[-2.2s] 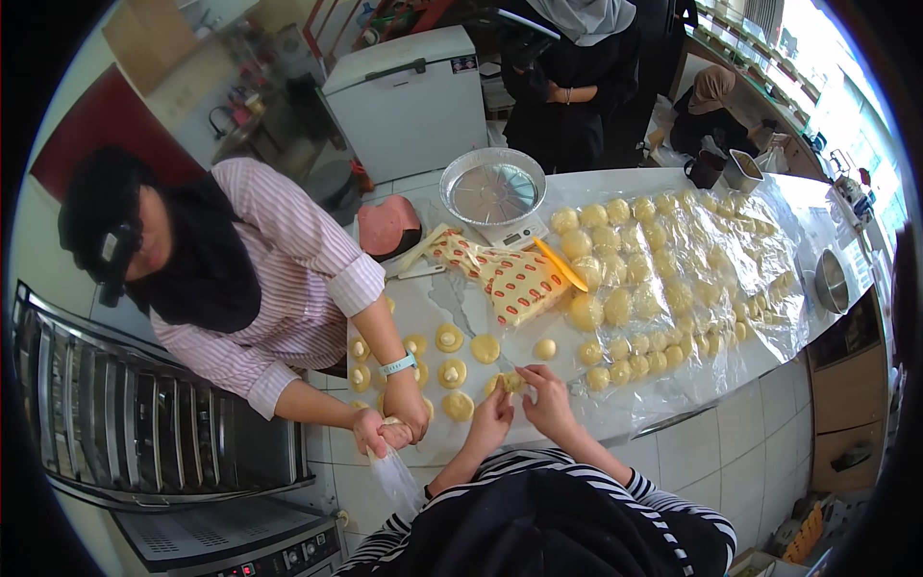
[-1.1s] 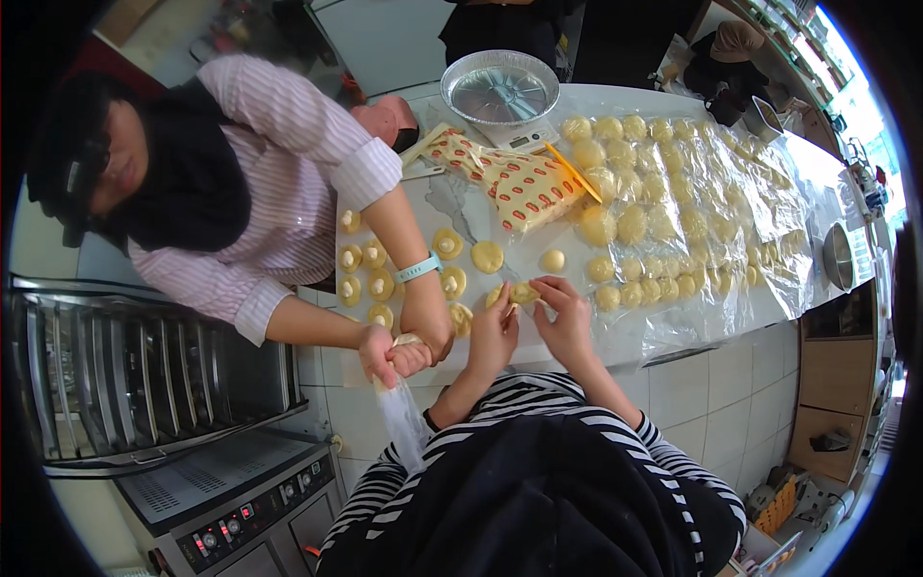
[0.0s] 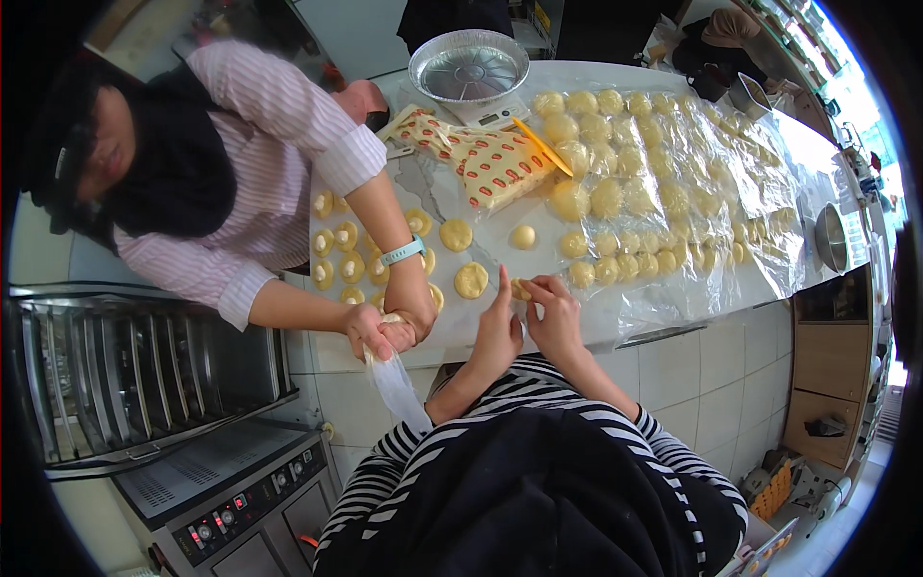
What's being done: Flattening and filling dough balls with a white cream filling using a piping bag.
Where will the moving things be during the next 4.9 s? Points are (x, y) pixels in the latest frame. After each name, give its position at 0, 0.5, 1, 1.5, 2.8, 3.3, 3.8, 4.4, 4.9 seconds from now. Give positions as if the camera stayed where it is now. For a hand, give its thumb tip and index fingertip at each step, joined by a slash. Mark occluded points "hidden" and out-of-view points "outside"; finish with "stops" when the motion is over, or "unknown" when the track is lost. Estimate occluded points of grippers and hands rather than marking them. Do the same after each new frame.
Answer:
small yellow dough ball: (521, 288) (520, 289) (518, 306) (491, 287) (483, 297) (486, 292) (493, 295) hidden hidden
left hand: (510, 311)/(498, 264) (513, 296)/(488, 257) (507, 289)/(510, 276) (479, 287)/(485, 270) (470, 283)/(483, 270) (470, 280)/(488, 273) (479, 285)/(494, 279) stops
right hand: (531, 302)/(524, 277) (533, 288)/(530, 279) (528, 296)/(525, 286) (506, 281)/(505, 271) (495, 285)/(494, 271) (498, 291)/(497, 281) (506, 298)/(502, 287) (511, 297)/(508, 288) (514, 306)/(511, 298)

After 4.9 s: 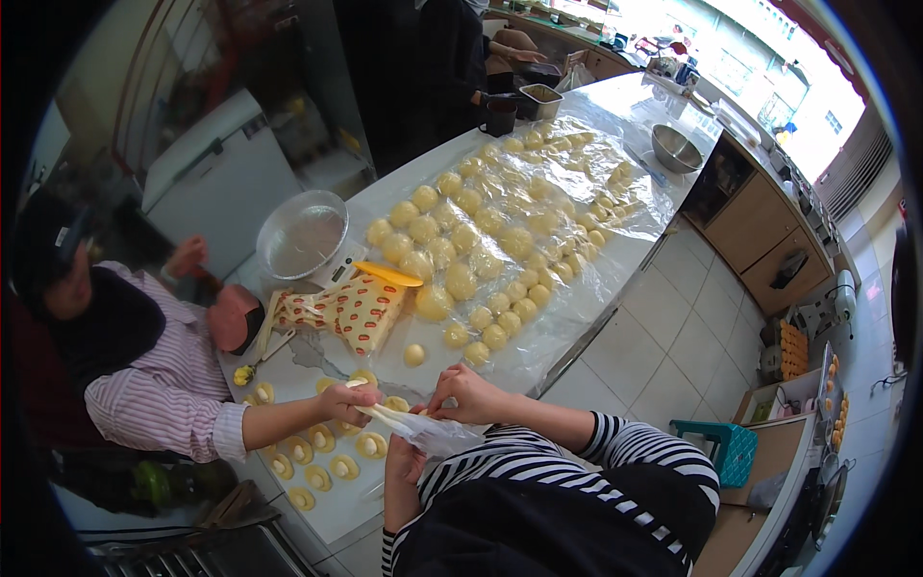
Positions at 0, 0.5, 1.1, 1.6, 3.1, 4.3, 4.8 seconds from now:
small yellow dough ball: hidden (427, 413) (431, 415) (431, 412) (429, 372) hidden hidden
left hand: (406, 415)/(419, 402) (411, 414)/(426, 403) (419, 415)/(428, 399) (422, 412)/(428, 397) (378, 427)/(380, 412) (392, 423)/(379, 404) (389, 421)/(358, 400)
right hand: (437, 414)/(431, 409) (434, 411)/(429, 405) (441, 415)/(435, 410) (445, 410)/(439, 405) (436, 381)/(428, 362) (394, 416)/(370, 382) (394, 408)/(385, 393)

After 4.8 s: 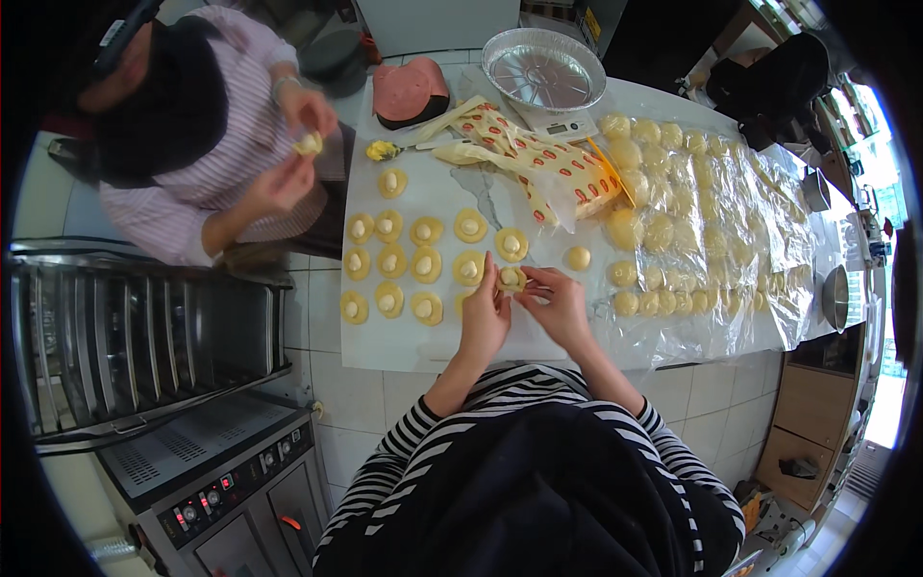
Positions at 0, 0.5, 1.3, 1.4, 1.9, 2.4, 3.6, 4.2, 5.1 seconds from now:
yellow dough round with cream filling: (511, 280) (514, 278) (509, 271) (511, 271) (513, 281) (519, 272) (518, 279) (491, 311) (448, 291)
left hand: (502, 295)/(490, 254) (505, 284)/(505, 262) (502, 280)/(496, 258) (505, 277)/(499, 253) (497, 287)/(498, 272) (515, 305)/(502, 245) (510, 294)/(508, 256) (475, 299)/(489, 290) (441, 282)/(455, 269)
right hand: (521, 289)/(521, 267) (526, 285)/(523, 258) (516, 286)/(517, 258) (521, 283)/(521, 257) (535, 278)/(529, 266) (523, 283)/(523, 261) (528, 283)/(527, 270) (508, 307)/(506, 291) (460, 292)/(462, 277)

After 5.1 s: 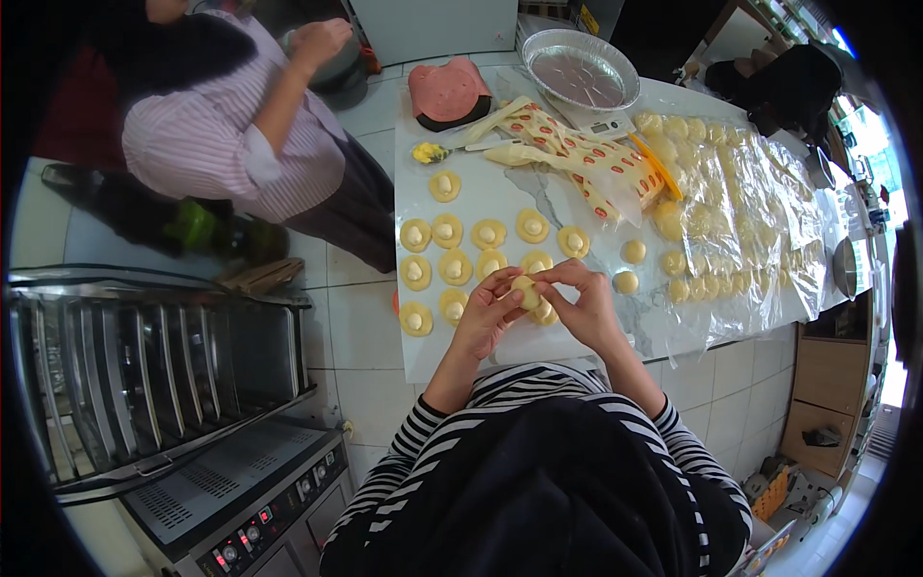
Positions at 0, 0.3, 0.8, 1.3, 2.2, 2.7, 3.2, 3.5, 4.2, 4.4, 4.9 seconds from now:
yellow dough round with cream filling: (526, 293) (527, 296) (519, 288) (519, 292) (529, 296) (564, 308) (612, 316) (610, 322) (577, 308) (593, 293) (598, 303)
left hand: (514, 284)/(523, 270) (510, 280)/(530, 276) (508, 281)/(523, 272) (509, 290)/(522, 274) (521, 298)/(526, 271) (538, 306)/(544, 283) (578, 306)/(586, 299) (579, 308)/(585, 298) (550, 303)/(558, 286) (568, 292)/(576, 277) (589, 304)/(593, 285)
right hand: (538, 293)/(538, 278) (542, 292)/(540, 273) (536, 294)/(535, 279) (539, 290)/(536, 275) (547, 293)/(550, 282) (571, 309)/(572, 299) (625, 316)/(621, 306) (611, 316)/(608, 306) (587, 312)/(583, 302) (602, 306)/(601, 294) (610, 297)/(606, 276)

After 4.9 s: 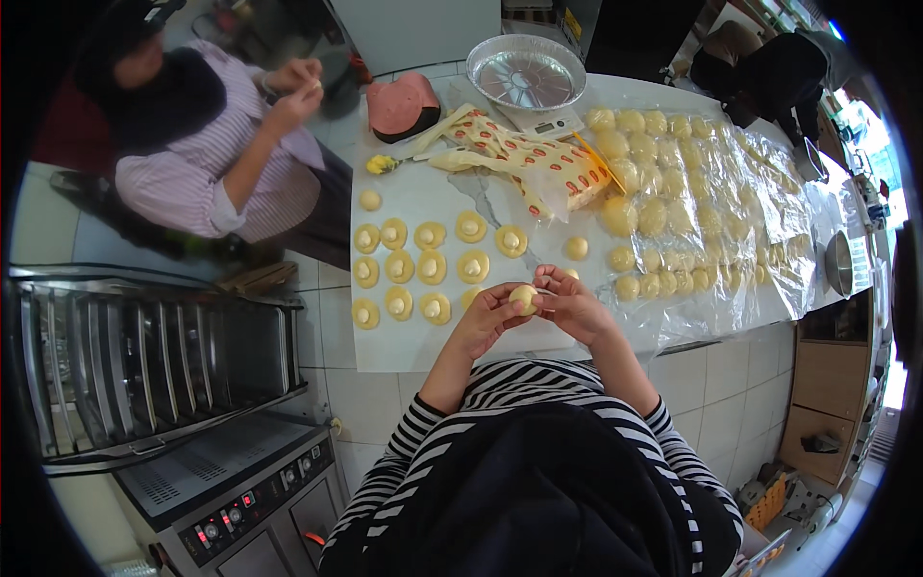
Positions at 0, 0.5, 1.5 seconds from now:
yellow dough round with cream filling: (511, 241) (511, 241) (503, 264)
left hand: (520, 300)/(529, 282) (528, 291)/(517, 246) (460, 293)/(428, 255)
right hand: (540, 293)/(539, 272) (552, 262)/(555, 233) (512, 275)/(504, 251)

